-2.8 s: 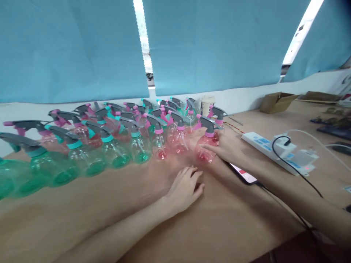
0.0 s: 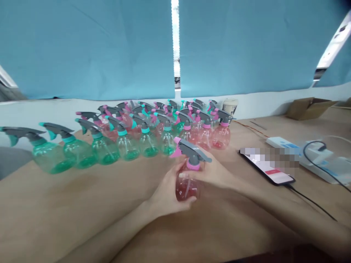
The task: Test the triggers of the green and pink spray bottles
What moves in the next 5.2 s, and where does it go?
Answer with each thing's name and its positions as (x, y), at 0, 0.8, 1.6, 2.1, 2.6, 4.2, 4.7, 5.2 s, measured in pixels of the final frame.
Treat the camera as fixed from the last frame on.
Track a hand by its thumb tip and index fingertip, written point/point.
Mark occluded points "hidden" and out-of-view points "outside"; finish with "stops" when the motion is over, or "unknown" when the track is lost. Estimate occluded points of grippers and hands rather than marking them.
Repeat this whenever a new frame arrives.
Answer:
pink spray bottle: (188, 181) (181, 175) (186, 166) (186, 166) (187, 165) (188, 165) (188, 165) hidden
left hand: (192, 198)/(187, 162) (178, 196)/(177, 167) (178, 193)/(177, 173) stops
right hand: (185, 175)/(185, 158) (183, 163)/(183, 158) (186, 155)/(182, 151) (185, 156)/(181, 156) (185, 153)/(183, 154) (189, 155)/(187, 157) (188, 154)/(186, 153) unknown

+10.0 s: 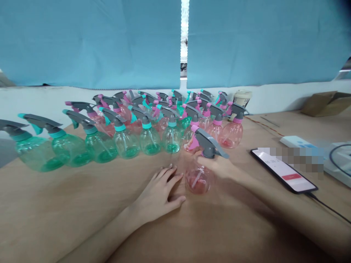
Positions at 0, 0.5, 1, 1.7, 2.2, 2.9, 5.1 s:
left hand: (183, 199)/(183, 175) (183, 199)/(183, 176) (183, 199)/(183, 176) (184, 198)/(184, 176) (184, 199)/(183, 176) (184, 199)/(183, 176) (241, 179)/(239, 163)
right hand: (200, 159)/(197, 154) (200, 160)/(197, 155) (197, 157)/(194, 153) (193, 156)/(204, 163) (193, 156)/(203, 162) (198, 157)/(198, 155) unknown

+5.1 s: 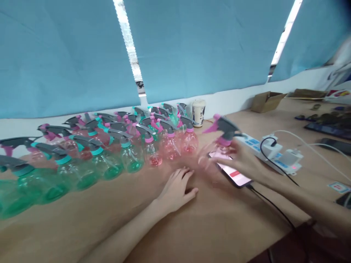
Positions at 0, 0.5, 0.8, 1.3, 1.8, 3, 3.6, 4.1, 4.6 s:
left hand: (196, 190)/(195, 174) (205, 179)/(205, 166) (210, 179)/(208, 165) (237, 190)/(227, 165) (228, 194)/(222, 170) outside outside unknown

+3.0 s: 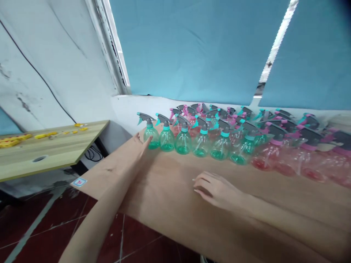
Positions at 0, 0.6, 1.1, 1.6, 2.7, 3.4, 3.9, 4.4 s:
green spray bottle: (150, 136) (145, 138) (177, 154) (237, 185) hidden (319, 189) (318, 188) (316, 189)
right hand: (200, 192)/(196, 191) (186, 172)/(186, 168) (177, 167)/(180, 149) unknown

